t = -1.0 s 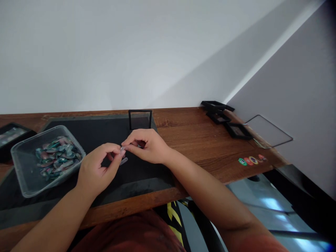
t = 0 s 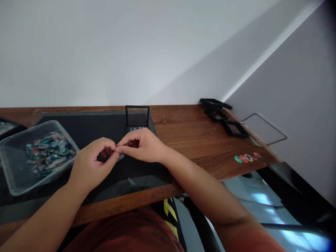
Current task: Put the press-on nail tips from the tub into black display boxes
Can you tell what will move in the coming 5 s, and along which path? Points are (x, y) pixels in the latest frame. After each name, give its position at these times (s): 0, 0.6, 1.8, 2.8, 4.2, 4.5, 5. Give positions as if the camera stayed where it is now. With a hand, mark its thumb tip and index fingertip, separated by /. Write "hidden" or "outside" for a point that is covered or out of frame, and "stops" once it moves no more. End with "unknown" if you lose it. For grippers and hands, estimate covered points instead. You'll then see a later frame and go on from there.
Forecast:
teal patterned nail tip: (116, 147) (125, 138) (129, 132) (137, 123) (146, 126) hidden hidden
glossy gray nail tip: (131, 181) (131, 181) (138, 179) (130, 154) hidden (124, 149) (124, 149)
left hand: (116, 149)/(114, 151) (141, 211)/(148, 185) (126, 178)/(139, 177) (127, 156)/(131, 149) (131, 138)/(130, 132) (123, 147)/(122, 137) (119, 154)/(122, 154)
right hand: (114, 153)/(116, 151) (124, 138)/(129, 142) (131, 134)/(129, 134) (138, 123)/(137, 124) (145, 130)/(145, 125) (144, 127)/(145, 123) (139, 130)/(140, 127)

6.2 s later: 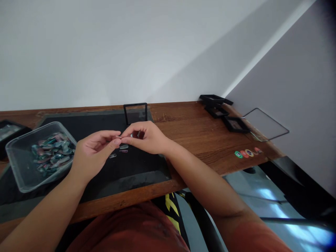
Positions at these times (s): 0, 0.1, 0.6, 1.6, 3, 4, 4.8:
dusty pink nail tip: (119, 137) (121, 134) (119, 140) (135, 134) hidden hidden hidden
glossy gray nail tip: (124, 147) (124, 147) (124, 147) (124, 147) hidden (125, 139) (125, 141)
left hand: (121, 140)/(118, 134) (121, 140)/(120, 135) (119, 138)/(120, 142) (121, 150)/(123, 147) (121, 145)/(118, 146) (126, 141)/(122, 134) (126, 143)/(120, 131)
right hand: (121, 142)/(122, 141) (123, 141)/(123, 140) (121, 147)/(113, 133) (139, 140)/(136, 132) (132, 141)/(131, 136) (124, 138)/(121, 135) (124, 149)/(122, 140)

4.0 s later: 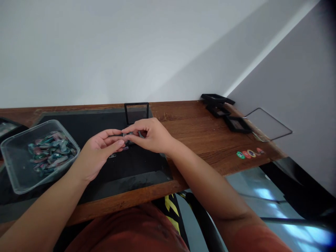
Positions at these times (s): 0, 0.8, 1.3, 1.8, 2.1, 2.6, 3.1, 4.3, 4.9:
glossy gray nail tip: (125, 138) (126, 141) (129, 146) (130, 145) (129, 144) (125, 139) (120, 138) (141, 134) (141, 134)
left hand: (127, 140)/(122, 133) (127, 142)/(120, 130) (131, 148)/(125, 132) (132, 148)/(126, 134) (131, 144)/(130, 143) (128, 140)/(126, 134) (126, 140)/(124, 132) (127, 149)/(125, 151) (129, 151)/(120, 158)
right hand: (125, 137)/(122, 134) (124, 149)/(122, 139) (131, 154)/(126, 145) (130, 155)/(129, 145) (130, 151)/(124, 148) (131, 142)/(130, 140) (123, 146)/(121, 138) (141, 139)/(141, 134) (143, 137)/(144, 130)

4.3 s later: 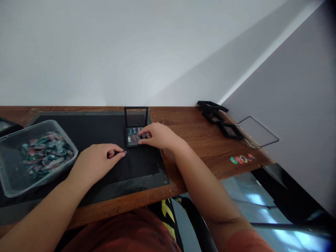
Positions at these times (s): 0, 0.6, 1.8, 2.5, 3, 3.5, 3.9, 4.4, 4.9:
dark mauve nail tip: (125, 152) (125, 154) (126, 156) (126, 156) (124, 162) (122, 169) (122, 177) (123, 177) (128, 174)
left hand: (125, 152)/(122, 154) (126, 154)/(117, 161) (114, 163)/(124, 154) (116, 156)/(125, 151) (121, 150)/(125, 142) (121, 147)/(114, 136) stops
right hand: (139, 143)/(139, 137) (141, 141)/(143, 134) (132, 150)/(133, 146) (124, 160)/(128, 152) (124, 160)/(127, 154) (129, 168)/(126, 168) (127, 176)/(132, 177) (128, 172)/(115, 183) (132, 174)/(122, 173)

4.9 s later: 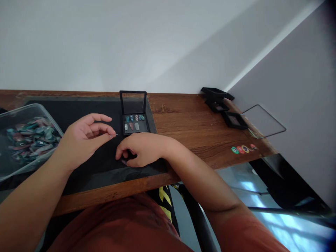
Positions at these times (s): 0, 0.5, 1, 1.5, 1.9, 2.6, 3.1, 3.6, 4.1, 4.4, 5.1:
dark mauve nail tip: (124, 162) (123, 159) (144, 119) (144, 123) (144, 126) (148, 128) (151, 129) (150, 127) (153, 124) (153, 125) (141, 121)
left hand: (116, 135)/(110, 121) (117, 135)/(111, 122) (116, 134)/(114, 126) (111, 133)/(111, 126) (111, 132)/(111, 126) stops
right hand: (129, 162)/(118, 161) (127, 162)/(117, 158) (144, 125)/(142, 118) (147, 127)/(143, 122) (144, 132)/(143, 126) (153, 125)/(150, 122) (155, 133)/(151, 127) (156, 131)/(151, 127) (156, 126)/(155, 123) (153, 128)/(156, 127) (145, 120)/(143, 122)

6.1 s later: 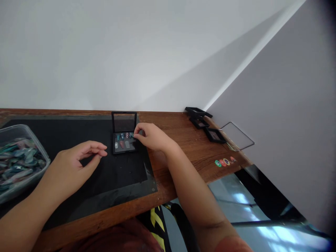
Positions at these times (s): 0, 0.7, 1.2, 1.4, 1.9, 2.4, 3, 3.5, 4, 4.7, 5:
right hand: (136, 136)/(135, 137) (133, 139)/(127, 140) (132, 143)/(130, 142) (132, 142)/(131, 143) (131, 142)/(136, 144) (129, 142)/(135, 143) (130, 144)/(130, 139) (134, 142)/(133, 141) (135, 141)/(133, 142) (139, 141)/(135, 139) (135, 140)/(136, 137)

